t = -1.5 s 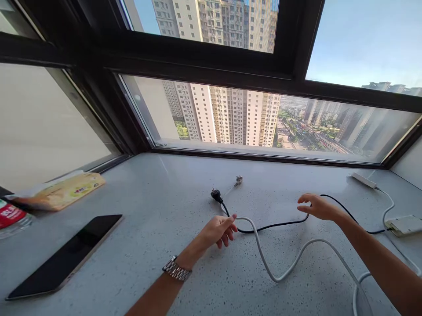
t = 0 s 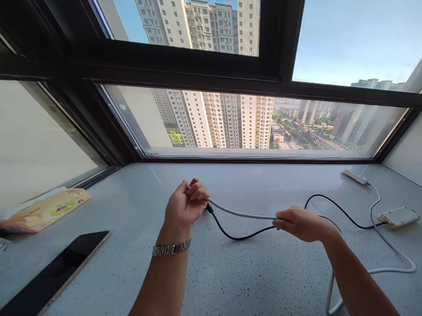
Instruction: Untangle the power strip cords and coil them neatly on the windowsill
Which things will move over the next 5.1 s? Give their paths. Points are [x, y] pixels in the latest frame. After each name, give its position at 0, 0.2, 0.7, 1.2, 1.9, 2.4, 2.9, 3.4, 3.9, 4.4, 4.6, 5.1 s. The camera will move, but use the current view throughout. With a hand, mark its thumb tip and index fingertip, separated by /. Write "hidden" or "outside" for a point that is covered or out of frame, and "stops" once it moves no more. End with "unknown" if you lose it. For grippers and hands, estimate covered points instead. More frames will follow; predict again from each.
white power strip with cord: [267, 218] [275, 205] [291, 194] [286, 179] [259, 214] [229, 225] [263, 194] [247, 208] [190, 203] [253, 184] [244, 195] [188, 195]
left hand: [190, 181]/[193, 181] [183, 186]/[192, 179] [171, 179]/[173, 180] [163, 191]/[165, 183] [246, 182]/[258, 199] [171, 174]/[161, 187] [229, 184]/[218, 208] [241, 180]/[237, 199] [158, 173]/[146, 191] [258, 191]/[252, 215] [254, 188]/[252, 207] [143, 170]/[144, 188]
right hand: [272, 223]/[283, 235] [284, 208]/[295, 220] [310, 194]/[317, 202] [348, 173]/[351, 180] [246, 252]/[254, 254] [262, 246]/[277, 247] [300, 179]/[298, 192] [241, 244]/[252, 244] [273, 229]/[279, 236] [281, 189]/[284, 201] [252, 224]/[248, 217] [274, 225]/[282, 228]

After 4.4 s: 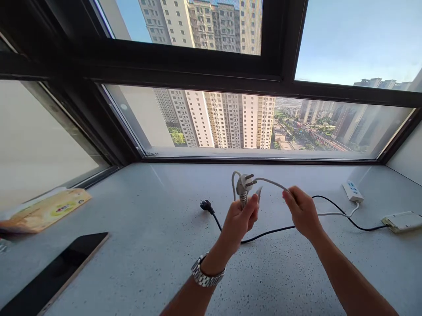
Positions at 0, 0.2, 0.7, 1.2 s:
white power strip with cord: [254, 186] [245, 198] [187, 198] [254, 195]
left hand: [259, 195]/[253, 218] [256, 191]/[253, 210] [142, 173]/[143, 191] [269, 203]/[257, 223]
right hand: [283, 192]/[286, 204] [253, 227]/[249, 220] [275, 228]/[284, 232] [282, 199]/[282, 207]

